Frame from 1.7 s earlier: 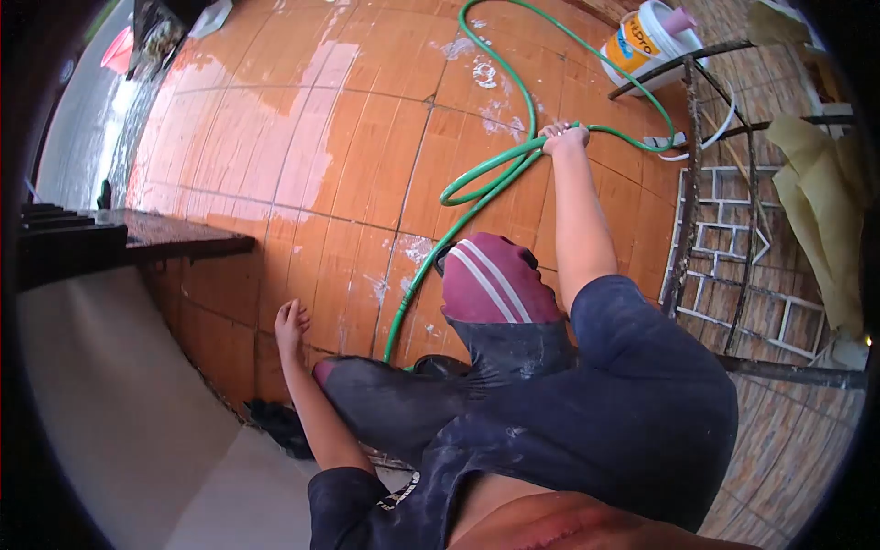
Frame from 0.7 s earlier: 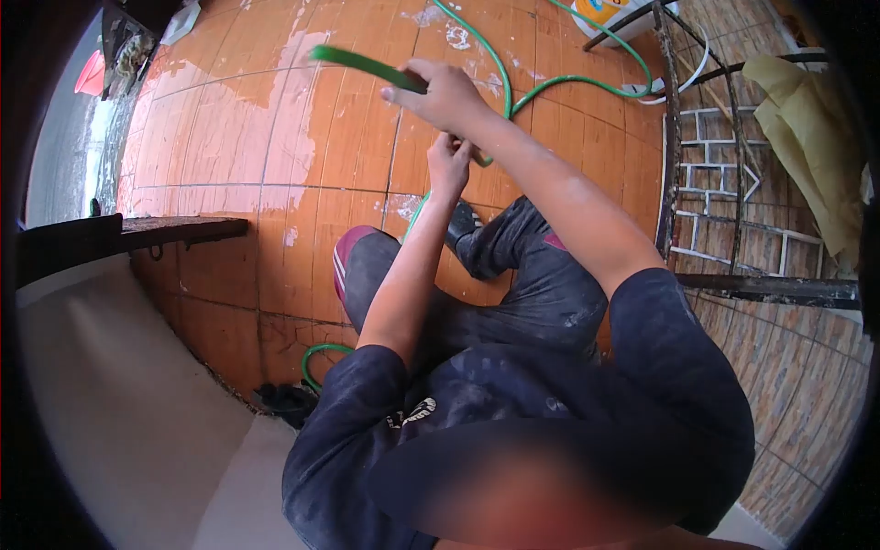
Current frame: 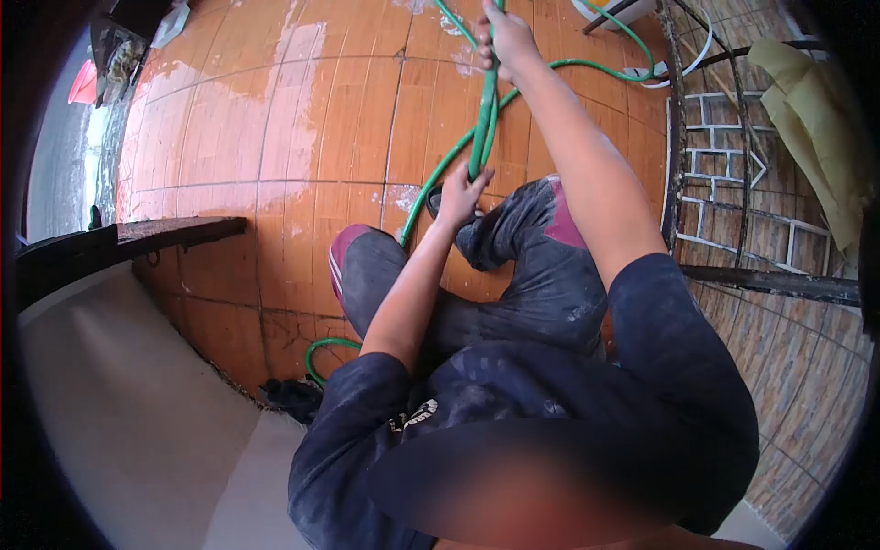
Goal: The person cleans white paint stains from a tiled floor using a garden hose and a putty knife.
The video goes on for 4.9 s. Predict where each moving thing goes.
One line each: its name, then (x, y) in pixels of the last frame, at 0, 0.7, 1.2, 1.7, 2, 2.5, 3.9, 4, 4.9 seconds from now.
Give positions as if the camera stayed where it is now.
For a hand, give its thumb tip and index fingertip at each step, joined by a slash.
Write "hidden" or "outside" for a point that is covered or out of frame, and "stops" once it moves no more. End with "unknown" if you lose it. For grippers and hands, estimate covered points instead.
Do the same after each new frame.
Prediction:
green garden hose: (487, 117) (543, 149) (560, 171) (553, 176) (555, 161) (534, 180) (547, 178) (546, 179) (529, 188)
left hand: (492, 168)/(483, 174) (509, 202)/(507, 195) (503, 207)/(496, 199) (490, 218)/(486, 218) (489, 230)/(488, 228) (457, 266)/(447, 262) (465, 272)/(450, 267) (465, 272)/(450, 266) (469, 264)/(455, 258)
right hand: (485, 5)/(479, 27) (546, 21)/(547, 34) (550, 41)/(554, 63) (546, 37)/(551, 35) (573, 12)/(573, 32) (570, 61)/(570, 83) (572, 73)/(574, 95) (570, 72)/(572, 94) (529, 86)/(539, 89)

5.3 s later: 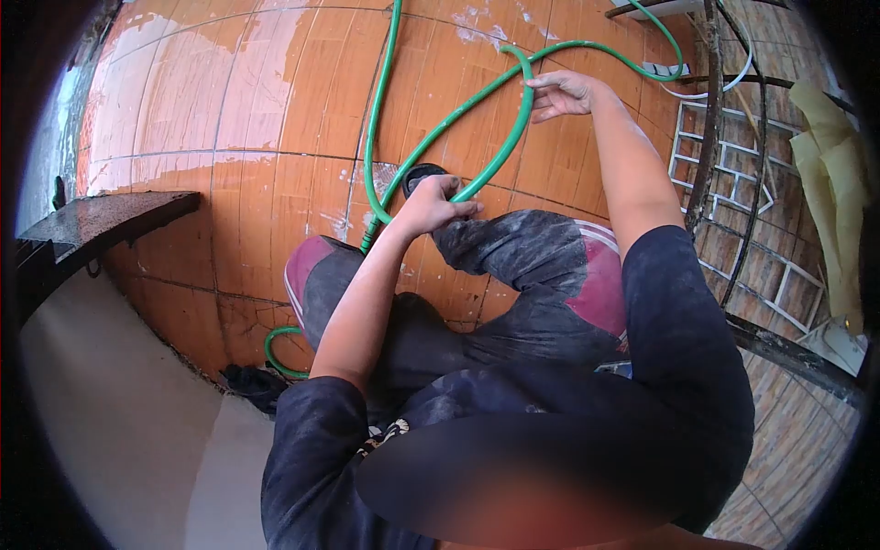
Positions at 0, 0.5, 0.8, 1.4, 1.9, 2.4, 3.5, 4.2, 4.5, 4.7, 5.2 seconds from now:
green garden hose: (495, 164) (523, 157) (525, 155) (518, 153) (495, 139) (772, 100) hidden hidden hidden hidden hidden
left hand: (480, 209)/(462, 208) (446, 201)/(442, 187) (445, 207)/(444, 195) (400, 190)/(390, 173) (360, 235)/(354, 234) (480, 158)/(460, 166) unknown
right hand: (531, 82)/(526, 87) (561, 23)/(553, 34) (571, 17)/(564, 28) (554, 3)/(549, 13) outside unknown

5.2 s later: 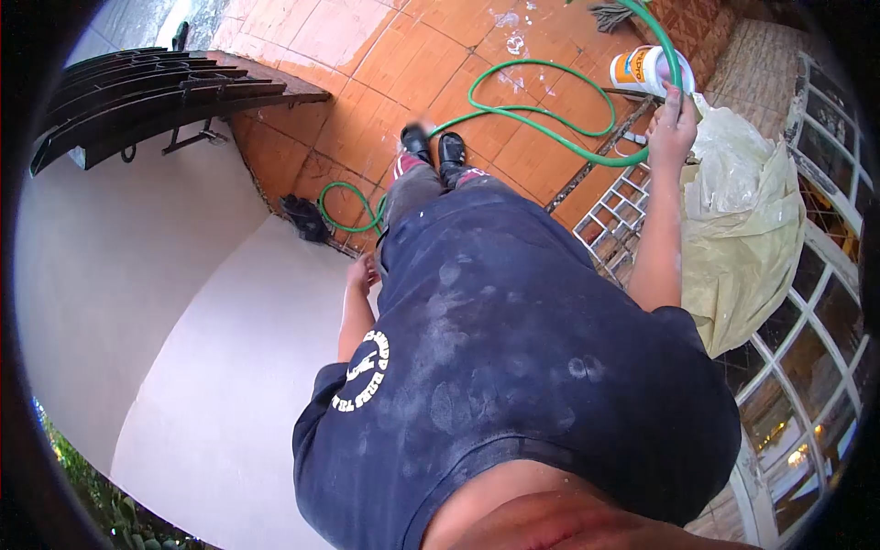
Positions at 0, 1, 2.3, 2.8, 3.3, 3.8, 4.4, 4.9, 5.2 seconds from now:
green garden hose: (547, 132) (467, 114) (581, 149) (612, 162) (614, 170) (578, 178) (535, 175) (534, 179) (539, 188)
left hand: (368, 251)/(373, 256) (342, 147)/(345, 148) (541, 202)/(526, 193) (572, 206)/(551, 193) (574, 213)/(558, 194) (544, 209)/(525, 196) (485, 195)/(471, 189) (480, 188)/(475, 177) (487, 193)/(488, 180)
right hand: (674, 92)/(662, 87) (579, 92)/(577, 92) (625, 78)/(621, 81) (664, 105)/(666, 102) (664, 116)/(666, 112) (634, 132)/(634, 129) (612, 133)/(614, 130) (623, 151)/(627, 149) (628, 162)/(631, 159)

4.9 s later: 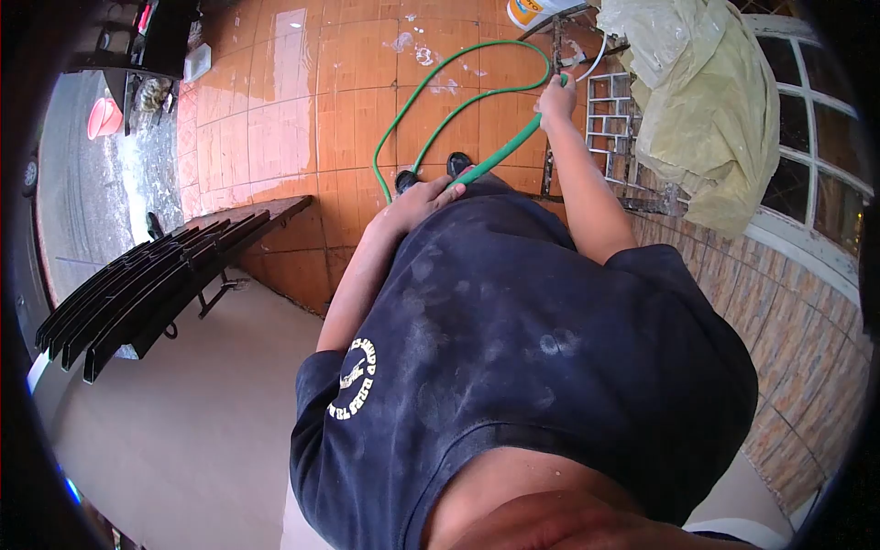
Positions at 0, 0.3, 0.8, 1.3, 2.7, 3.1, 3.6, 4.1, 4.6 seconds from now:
right hand: (557, 77)/(559, 73) (567, 82)/(569, 78) (551, 82)/(552, 77) (528, 70)/(528, 65) (521, 67)/(520, 62) (517, 60)/(516, 54) (513, 52)/(512, 46) stops

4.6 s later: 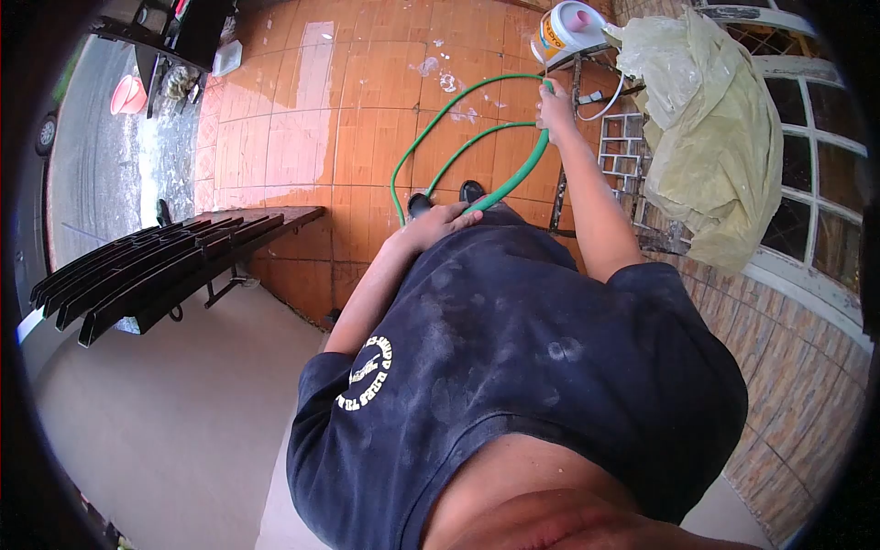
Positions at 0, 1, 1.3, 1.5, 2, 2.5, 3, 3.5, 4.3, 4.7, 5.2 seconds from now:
green garden hose: (521, 173) (525, 159) (524, 161) (524, 161) (519, 167) (521, 181) (493, 176) (498, 148) (444, 74) (423, 102) (458, 121)
left hand: (479, 214)/(474, 214) (484, 207)/(478, 209) (484, 210)/(478, 209) (484, 211)/(477, 213) (482, 216)/(474, 219) (483, 219)/(473, 225) (473, 207)/(465, 214) (502, 153)/(490, 169) (433, 87)/(435, 96) (401, 101)/(403, 107) (398, 113)/(396, 118)
right hand: (541, 88)/(540, 82) (562, 64)/(563, 56) (559, 66)/(561, 57) (548, 66)/(550, 58) (522, 64)/(521, 55) (539, 96)/(538, 90) (483, 104)/(478, 103) (487, 108)/(486, 107) (424, 76)/(423, 85) (439, 103)/(439, 104) (476, 136)/(476, 138)

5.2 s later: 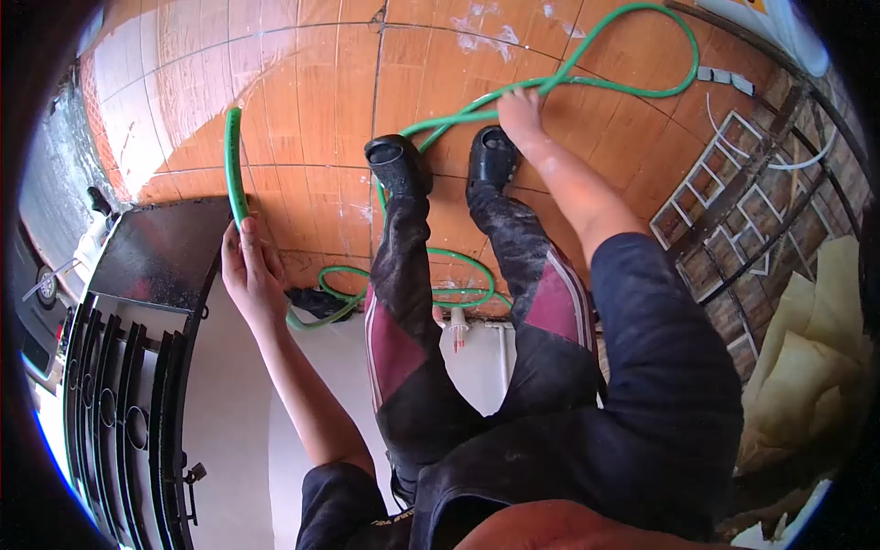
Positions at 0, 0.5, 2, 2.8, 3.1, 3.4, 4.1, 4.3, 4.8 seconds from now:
green garden hose: (461, 117) (452, 105) outside (378, 52) (436, 49) (498, 67) (520, 125) (495, 141) (513, 142)
putty knife with yellow handle: hidden hidden hidden outside (542, 2) (498, 43) (556, 91) (558, 121) (577, 80)
left hand: (245, 224)/(253, 213) (203, 148)/(209, 143) outside outside outside outside outside outside (437, 54)/(420, 46)
right hand: (505, 107)/(505, 107) (523, 139)/(526, 139) unknown

